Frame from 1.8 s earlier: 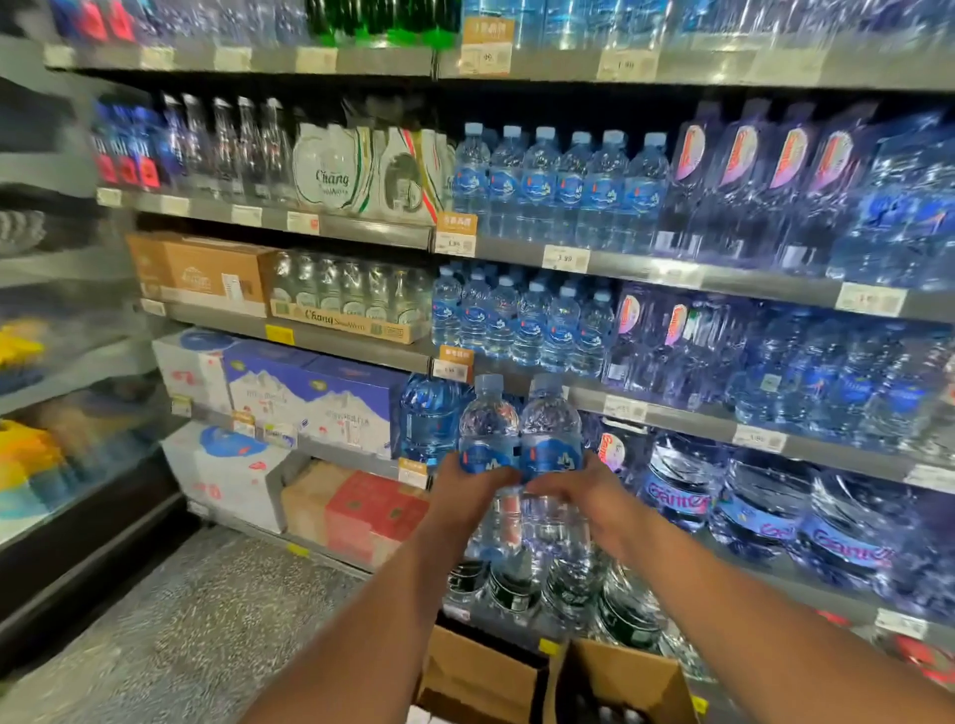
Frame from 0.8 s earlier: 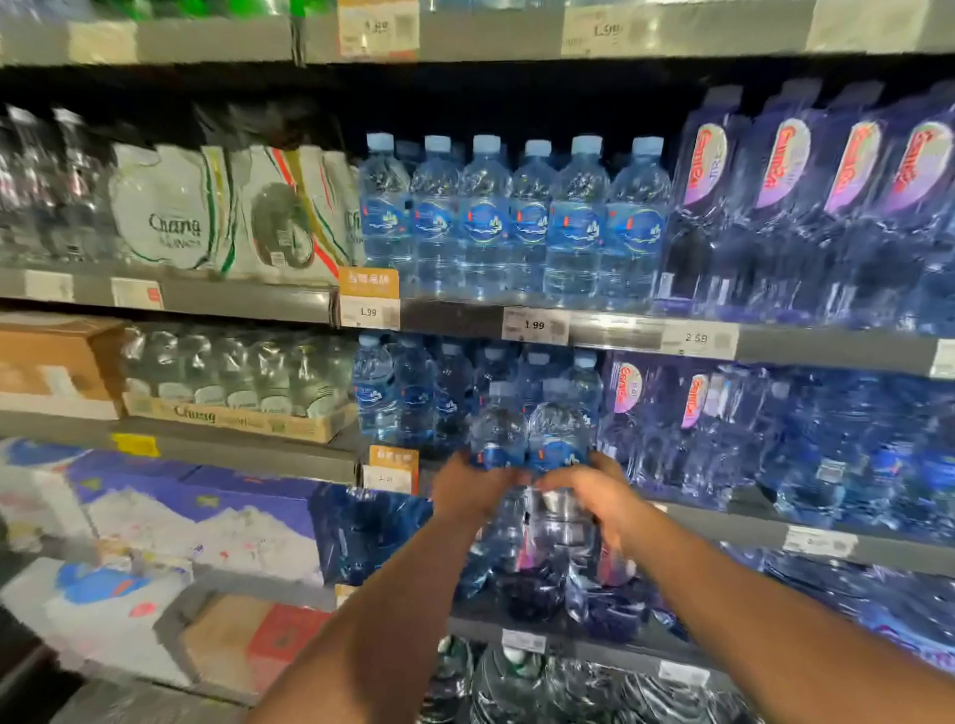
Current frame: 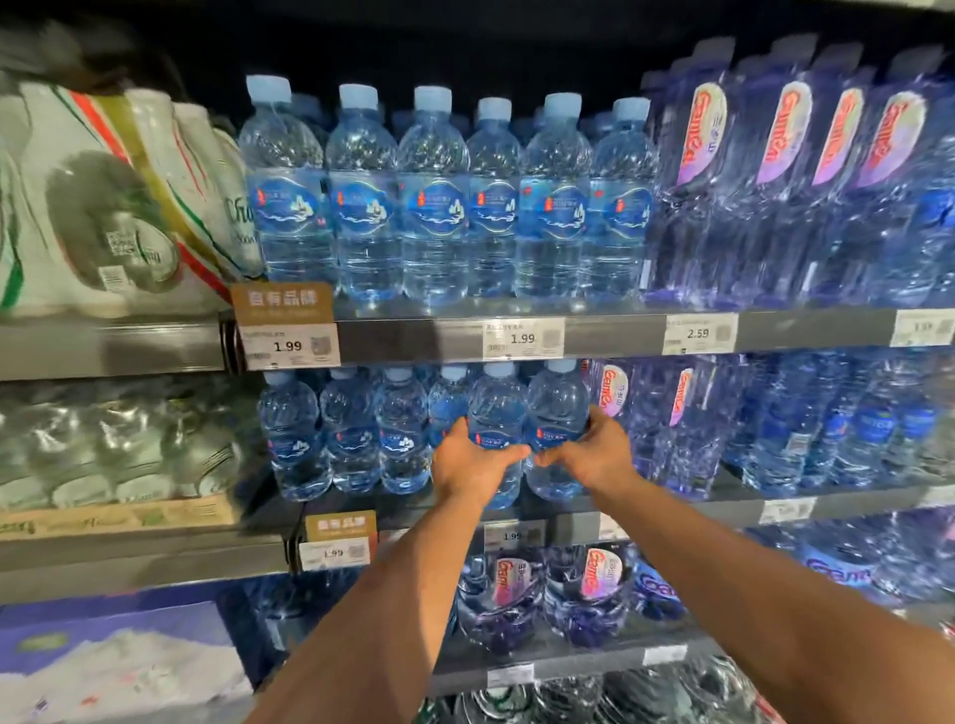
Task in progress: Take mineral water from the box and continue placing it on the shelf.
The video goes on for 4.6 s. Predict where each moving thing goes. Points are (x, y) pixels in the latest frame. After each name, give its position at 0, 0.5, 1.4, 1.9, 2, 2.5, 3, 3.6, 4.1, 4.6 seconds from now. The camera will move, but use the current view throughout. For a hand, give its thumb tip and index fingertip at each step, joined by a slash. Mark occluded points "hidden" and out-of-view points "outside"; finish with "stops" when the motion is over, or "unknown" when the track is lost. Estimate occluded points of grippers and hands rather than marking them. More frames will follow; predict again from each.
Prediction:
left hand: (530, 447)/(483, 428) (531, 456)/(479, 430) (525, 472)/(481, 443) (508, 477)/(481, 462) (517, 497)/(494, 481) (622, 559)/(604, 544) (770, 716)/(725, 682) outside outside outside
right hand: (531, 465)/(556, 424) (533, 466)/(560, 429) (540, 472)/(576, 455) (584, 489)/(596, 489) (597, 507)/(604, 494) (697, 550)/(685, 525) (851, 707)/(819, 655) outside outside outside

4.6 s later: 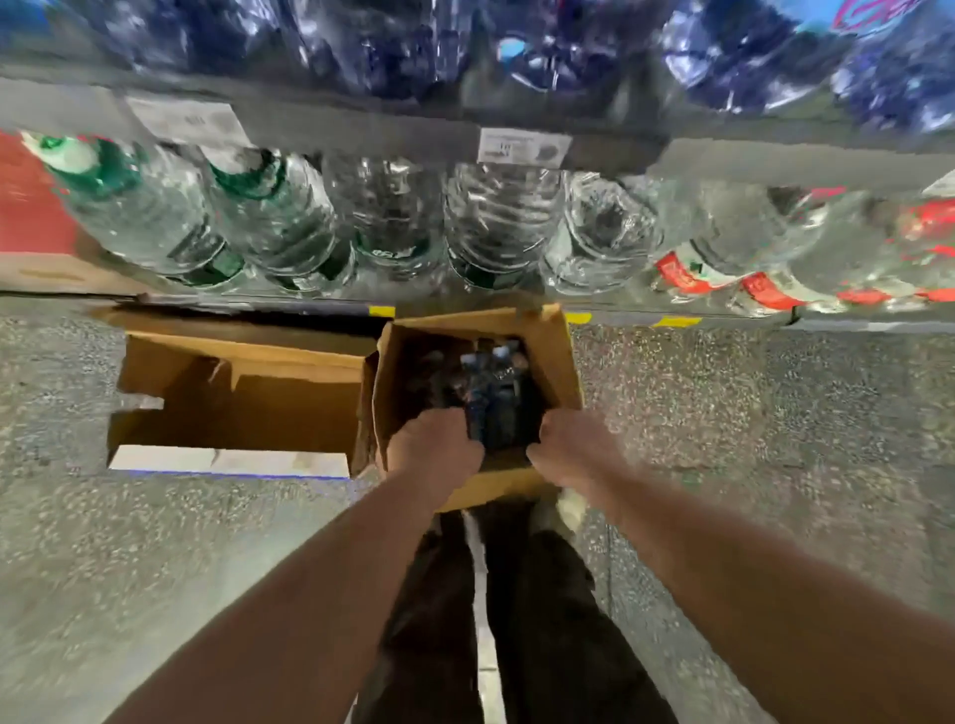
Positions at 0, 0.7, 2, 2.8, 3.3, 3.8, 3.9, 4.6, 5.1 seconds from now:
small blue-label water bottle: (475, 396) (475, 395) (468, 397) (272, 506) hidden hidden hidden hidden hidden
small blue-label water bottle: (506, 393) (506, 388) (517, 393) (433, 487) hidden hidden hidden hidden hidden
left hand: (474, 439)/(461, 433) (484, 414)/(460, 405) (493, 412)/(451, 401) (369, 534)/(264, 453) unknown
right hand: (541, 449)/(544, 452) (491, 410)/(508, 390) (496, 445)/(517, 413) (363, 588)/(401, 474) unknown

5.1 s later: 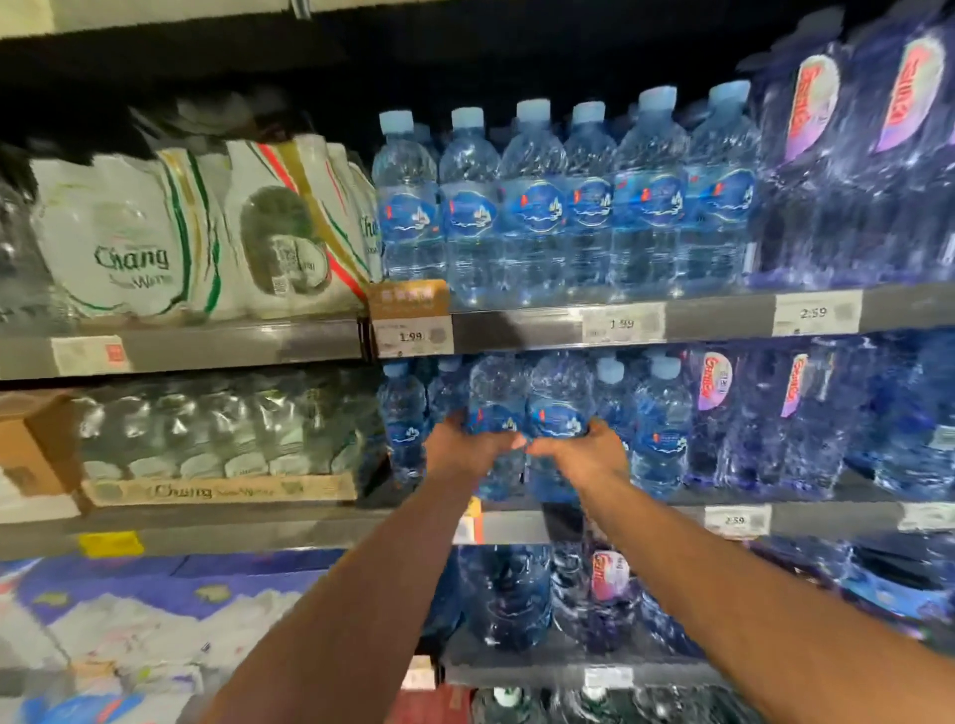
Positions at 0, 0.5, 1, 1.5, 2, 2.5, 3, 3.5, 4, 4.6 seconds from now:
small blue-label water bottle: (558, 419) (538, 428) (539, 433) (539, 434) (555, 448) stops
left hand: (517, 431)/(481, 419) (516, 447)/(484, 436) (518, 456)/(489, 447) (511, 472)/(488, 447) (518, 473)/(478, 441) (579, 522)/(560, 509) (747, 575)/(701, 551) outside outside outside
right hand: (525, 444)/(567, 424) (516, 459)/(563, 440) (524, 462)/(560, 443) (531, 465)/(563, 459) (562, 480)/(586, 469) (676, 507)/(668, 492) (818, 545)/(813, 531) outside outside outside

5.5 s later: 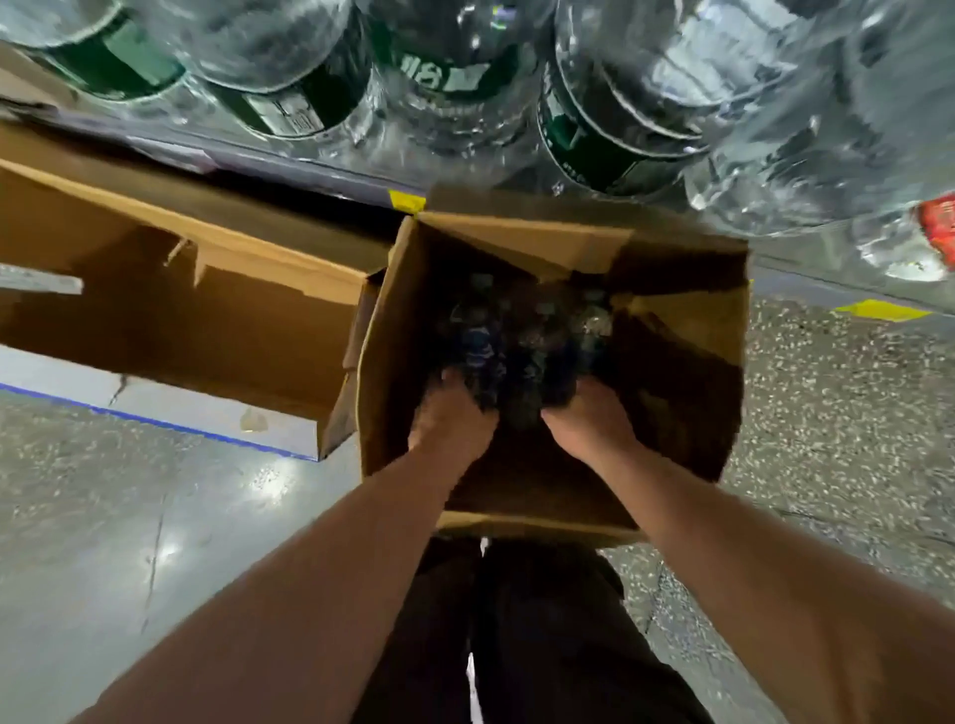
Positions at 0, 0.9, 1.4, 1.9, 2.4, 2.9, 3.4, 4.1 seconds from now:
small blue-label water bottle: (477, 343) (481, 343) (482, 360) (498, 408) (426, 518) hidden hidden hidden
small blue-label water bottle: (591, 351) (590, 347) (598, 357) (634, 415) (756, 700) hidden hidden hidden
left hand: (494, 402)/(456, 369) (506, 385)/(455, 349) (513, 404)/(459, 369) (590, 449)/(467, 411) (555, 600)/(429, 499) unknown
right hand: (546, 400)/(549, 401) (556, 386)/(581, 375) (562, 376)/(566, 385) (594, 439)/(573, 429) unknown

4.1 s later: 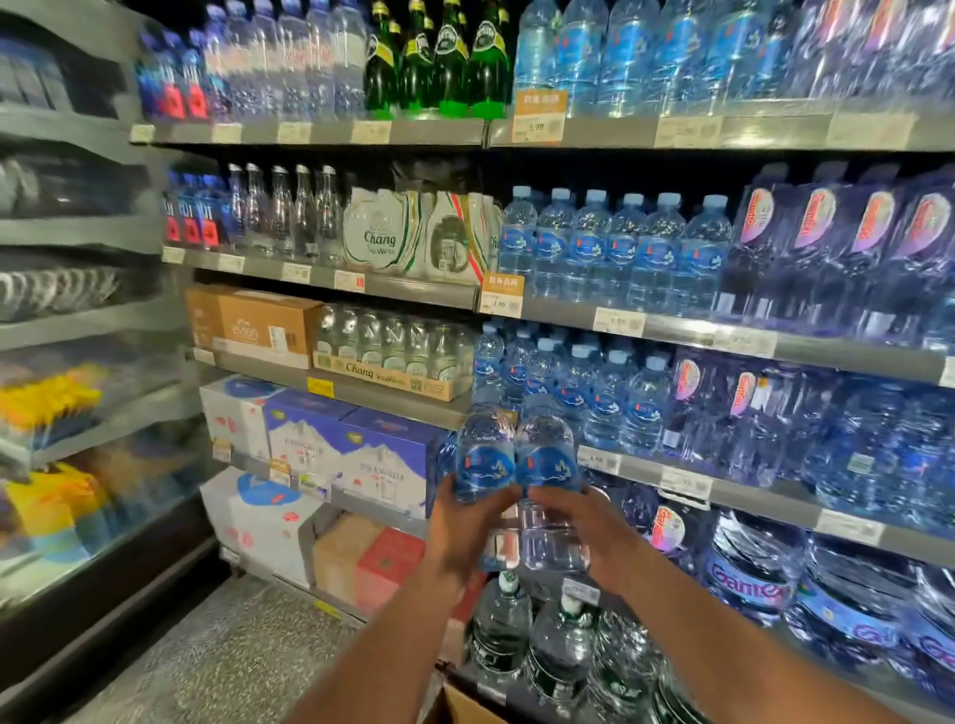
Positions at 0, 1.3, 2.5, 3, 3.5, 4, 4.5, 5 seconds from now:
small blue-label water bottle: (486, 475) (465, 351) (475, 364) stops
small blue-label water bottle: (548, 475) (504, 354) (508, 367) (507, 378) stops
left hand: (532, 489)/(481, 472) (481, 362)/(463, 354) (489, 377)/(473, 367) (482, 381)/(465, 364) (478, 383)/(467, 366) (477, 387)/(466, 363) (475, 391)/(463, 373) (487, 424)/(481, 416)
right hand: (526, 493)/(530, 490) (482, 360)/(519, 356) (488, 375)/(524, 367) (491, 391)/(527, 381) (492, 387)/(519, 384) (493, 387)/(512, 385) (500, 403)/(518, 401) (524, 427)/(531, 426)

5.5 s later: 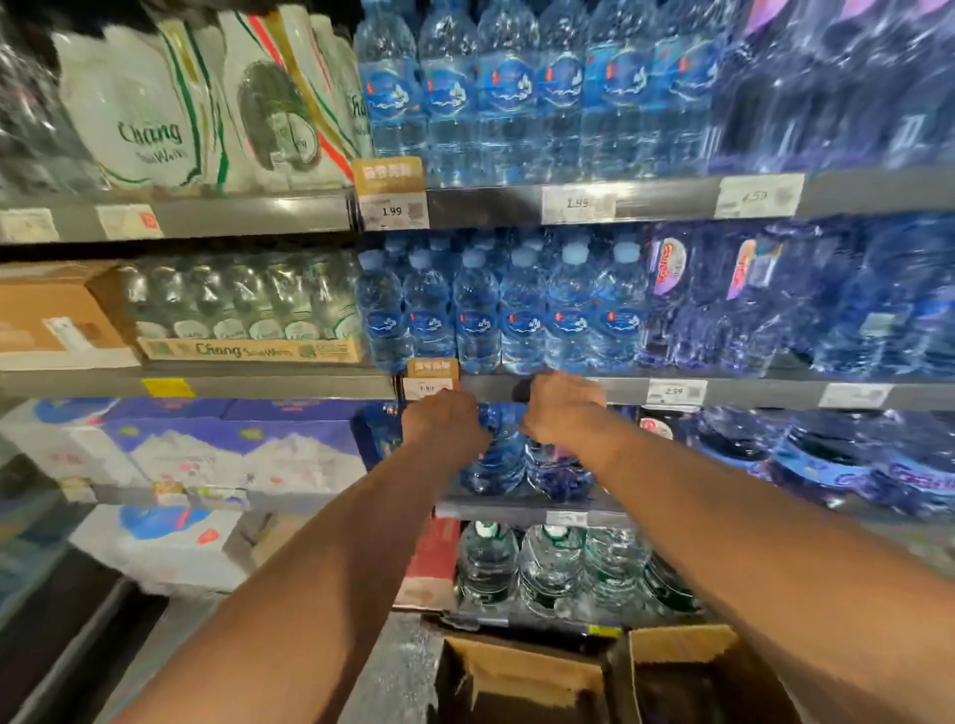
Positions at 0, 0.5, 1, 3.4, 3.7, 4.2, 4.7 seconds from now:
small blue-label water bottle: hidden hidden hidden outside outside outside (690, 711)
small blue-label water bottle: hidden hidden hidden (705, 723) outside outside (730, 707)
left hand: (477, 426)/(462, 411) (575, 528)/(557, 527) (801, 574)/(772, 554) outside outside outside (720, 719)/(677, 721)
right hand: (534, 413)/(544, 393) (629, 534)/(641, 502) (874, 583)/(862, 542) outside outside outside outside

